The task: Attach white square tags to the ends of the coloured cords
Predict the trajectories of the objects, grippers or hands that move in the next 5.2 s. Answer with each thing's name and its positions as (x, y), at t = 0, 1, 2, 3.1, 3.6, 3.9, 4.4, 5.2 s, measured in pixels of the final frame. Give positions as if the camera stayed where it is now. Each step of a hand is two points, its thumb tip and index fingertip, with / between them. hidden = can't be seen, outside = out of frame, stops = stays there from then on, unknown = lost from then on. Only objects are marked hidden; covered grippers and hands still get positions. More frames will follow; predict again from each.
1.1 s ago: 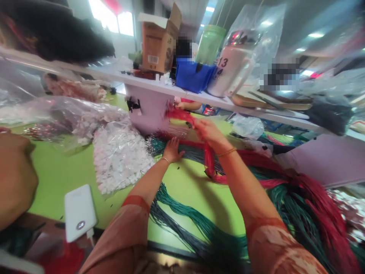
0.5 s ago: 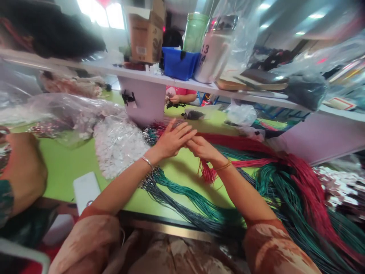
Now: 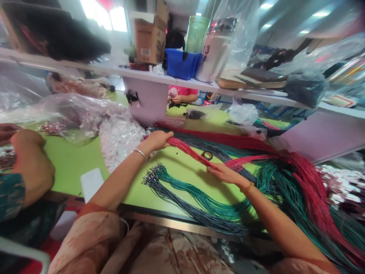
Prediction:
small bundle of red cords: (201, 159) (204, 170) (199, 168) (203, 170) (201, 169) (201, 169) (201, 171) (204, 172)
left hand: (173, 145)/(171, 139) (189, 163)/(191, 158) (189, 163)/(190, 157) (188, 163)/(189, 157) (188, 163)/(189, 157) (188, 163)/(189, 157) (188, 164)/(188, 158) (191, 209)/(198, 186)
right hand: (208, 169)/(208, 172) (213, 167)/(213, 166) (208, 173)/(206, 175) (211, 169)/(212, 168) (207, 174)/(203, 175) (206, 174)/(204, 176) (191, 151)/(190, 151) (200, 207)/(199, 182)

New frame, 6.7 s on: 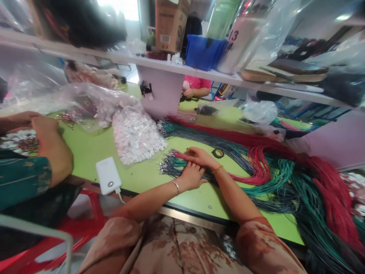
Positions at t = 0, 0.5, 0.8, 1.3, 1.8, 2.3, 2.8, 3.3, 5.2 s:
small bundle of red cords: (224, 174) (223, 168) (221, 166) (217, 159) stops
small bundle of green cords: (210, 175) (225, 182) (225, 182) (222, 179) (221, 178) (215, 170) stops
small bundle of dark grey cords: (208, 180) (205, 184) (204, 181) (204, 184) (190, 184) stops
clear bag of white square tags: (137, 133) (137, 133) (137, 133) (137, 133) (134, 133) (133, 135) (132, 137) (133, 119) (136, 129)
left hand: (207, 181)/(204, 167) (201, 187)/(193, 177) (202, 183)/(194, 175) (200, 187)/(196, 178) (158, 140)/(150, 137) (160, 141)/(155, 134) (161, 143)/(157, 135) (160, 140)/(156, 135) (164, 140)/(164, 141)
right hand: (186, 158)/(188, 156) (185, 150)/(187, 150) (184, 151)/(185, 149) (182, 160)/(181, 158) (183, 156)/(183, 154) (137, 117)/(138, 111) (126, 116)/(130, 116) (130, 73)/(132, 80) (146, 122)/(148, 119)

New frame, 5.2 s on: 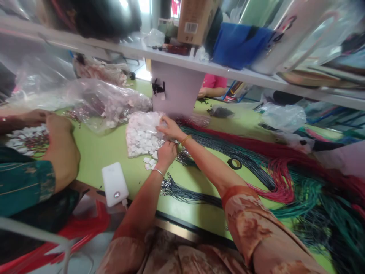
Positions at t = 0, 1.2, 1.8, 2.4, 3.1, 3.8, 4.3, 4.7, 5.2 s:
small bundle of dark grey cords: (204, 199) (229, 203) (232, 206) (232, 202) stops
white square tag: hidden hidden hidden (163, 156) (192, 157) (194, 159) (195, 161) (193, 161) (187, 162)
right hand: (158, 126)/(160, 121) (190, 190)/(189, 183) (195, 182)/(193, 185) (191, 174)/(193, 176) (201, 163)/(200, 165) (200, 165)/(199, 165) (198, 166)/(197, 167) (195, 165)/(194, 168) (200, 161)/(198, 163)

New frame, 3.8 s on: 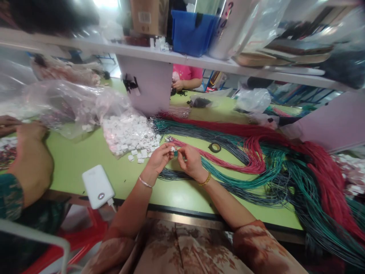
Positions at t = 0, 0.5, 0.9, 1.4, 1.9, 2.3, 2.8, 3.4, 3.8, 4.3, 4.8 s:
white square tag: (173, 149) (174, 151) (173, 152) (168, 154) (170, 156) (173, 156) (173, 152) stops
left hand: (172, 148)/(173, 146) (175, 150)/(174, 148) (176, 151)/(175, 149) (170, 152)/(170, 151) (172, 155)/(172, 154) (177, 155)/(175, 154) (175, 150)/(174, 149) stops
right hand: (179, 154)/(178, 154) (177, 155)/(177, 156) (175, 155)/(175, 158) (182, 151)/(181, 153) (176, 146)/(176, 147) (181, 144)/(181, 145) (179, 150)/(179, 153) (179, 154)/(181, 158) (176, 155)/(178, 158) (183, 143)/(183, 144) (181, 140)/(182, 142)

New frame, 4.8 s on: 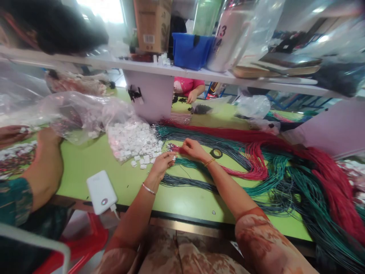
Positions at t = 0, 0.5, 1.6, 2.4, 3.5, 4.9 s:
white square tag: (174, 158) (173, 157) (176, 159) (199, 225) (184, 216) (184, 216)
white square tag: hidden hidden hidden hidden (153, 148) (163, 150)
left hand: (176, 156)/(176, 155) (175, 154)/(173, 154) (179, 156)/(178, 156) (186, 173)/(186, 176) (156, 149)/(153, 147) (166, 152)/(164, 147)
right hand: (183, 145)/(184, 148) (176, 152)/(178, 154) (179, 158)/(182, 163) (173, 176)/(176, 177) (170, 170)/(170, 166) (171, 151)/(171, 154)

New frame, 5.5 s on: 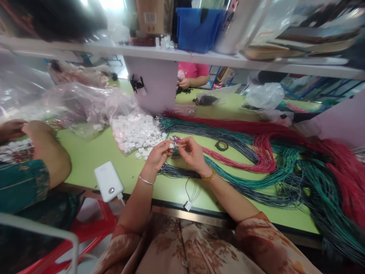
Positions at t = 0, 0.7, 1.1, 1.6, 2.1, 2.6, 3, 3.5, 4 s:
right hand: (178, 148)/(180, 145) (177, 152)/(174, 153) (177, 152)/(173, 151) (178, 150)/(176, 148) (175, 149)/(176, 149) (174, 148)/(177, 151) (176, 151)/(176, 152) (175, 150)/(177, 153) (185, 150)/(185, 153)

